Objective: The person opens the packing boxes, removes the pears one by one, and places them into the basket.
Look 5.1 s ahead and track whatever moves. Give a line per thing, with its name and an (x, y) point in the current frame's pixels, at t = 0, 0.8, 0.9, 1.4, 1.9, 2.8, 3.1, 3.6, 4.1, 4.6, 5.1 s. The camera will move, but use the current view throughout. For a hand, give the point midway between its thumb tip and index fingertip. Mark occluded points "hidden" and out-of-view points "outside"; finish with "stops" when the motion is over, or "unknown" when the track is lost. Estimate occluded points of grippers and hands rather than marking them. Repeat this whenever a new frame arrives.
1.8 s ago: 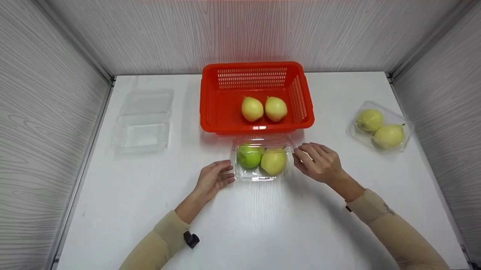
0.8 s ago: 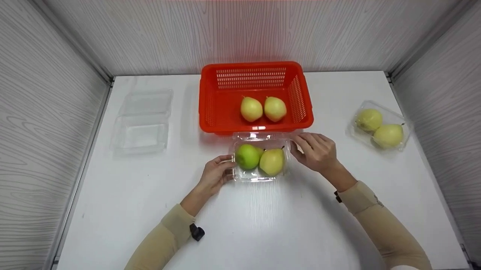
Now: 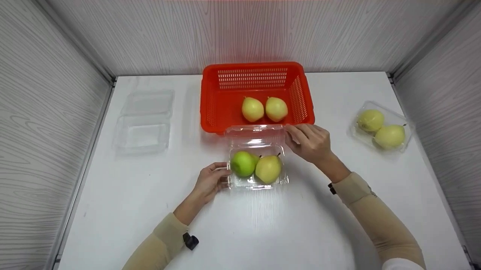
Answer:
yellow pear: (268, 169) (267, 175) stops
left hand: (228, 165) (226, 172) stops
right hand: (283, 125) (278, 118) (278, 117) (277, 114) (277, 118) (267, 160) (264, 166) (261, 172) (259, 178) stops

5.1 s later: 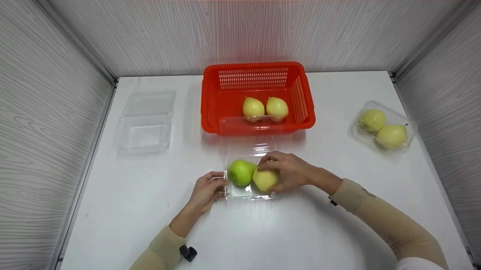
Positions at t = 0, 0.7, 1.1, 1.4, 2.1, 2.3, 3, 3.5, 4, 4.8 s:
yellow pear: (266, 178) (273, 156) (276, 124) (280, 101) (280, 81) (280, 82) (279, 91) stops
right hand: (261, 178) (269, 156) (272, 123) (274, 99) (272, 77) (272, 78) (271, 88) (273, 83) (275, 75) (272, 104)

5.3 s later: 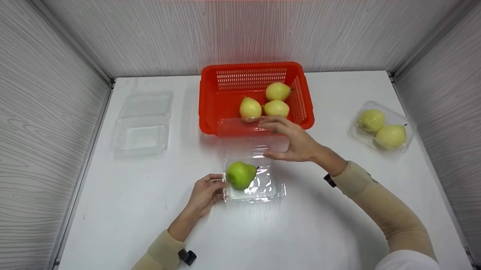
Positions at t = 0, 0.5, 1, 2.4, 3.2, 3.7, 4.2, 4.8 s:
green pear: (240, 175) (240, 175) (241, 175) (241, 182) (249, 154) (253, 120) (260, 93) (249, 101)
right hand: (259, 137) (245, 160) (239, 170) (237, 179) (246, 154) (251, 118) (255, 90) (243, 97)

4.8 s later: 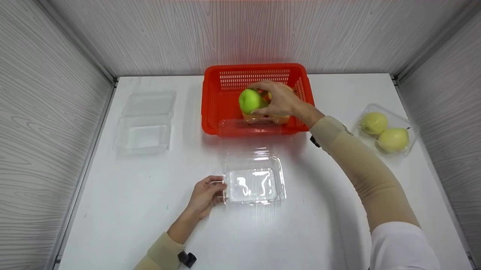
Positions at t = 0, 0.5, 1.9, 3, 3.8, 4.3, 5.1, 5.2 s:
clear plastic clamshell box: (253, 165) (252, 165) (253, 166) (252, 166) (243, 167) (230, 168) (209, 168) (205, 169)
green pear: (252, 101) (240, 109) (229, 113) stops
left hand: (223, 179) (223, 179) (223, 179) (223, 179) (214, 180) (200, 180) (178, 180) (175, 181)
right hand: (246, 98) (234, 107) (250, 101) (273, 117) (269, 123) (256, 125) (234, 126) (230, 127)

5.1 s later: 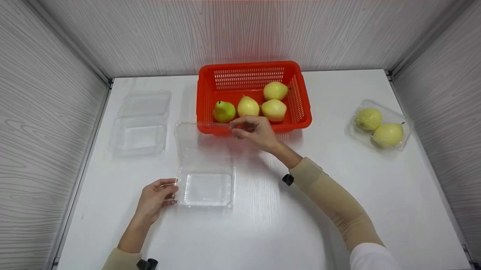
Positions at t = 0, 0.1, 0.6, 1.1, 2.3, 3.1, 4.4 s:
clear plastic clamshell box: (205, 167) (202, 168) (185, 171) (171, 172) (170, 167) stops
left hand: (175, 180) (172, 181) (155, 184) (141, 188) (139, 184) (137, 181) (165, 157)
right hand: (229, 125) (225, 126) (207, 129) (191, 128) (197, 137) (207, 137) (265, 136)

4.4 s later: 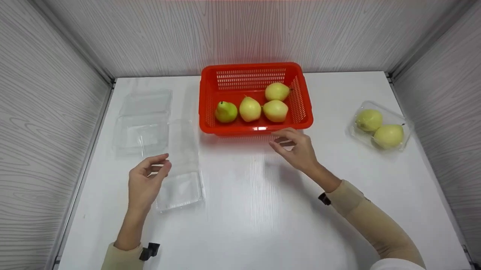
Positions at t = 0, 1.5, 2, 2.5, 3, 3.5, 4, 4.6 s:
clear box with two yellow pears: (380, 127) (380, 127) (379, 126) (380, 126) (380, 126) (380, 126) (375, 130) (365, 137)
left hand: (167, 157) (237, 132) (235, 129) stops
right hand: (267, 136) (353, 130) (367, 128) (372, 128) (371, 129) (370, 130) (366, 136) (356, 143)

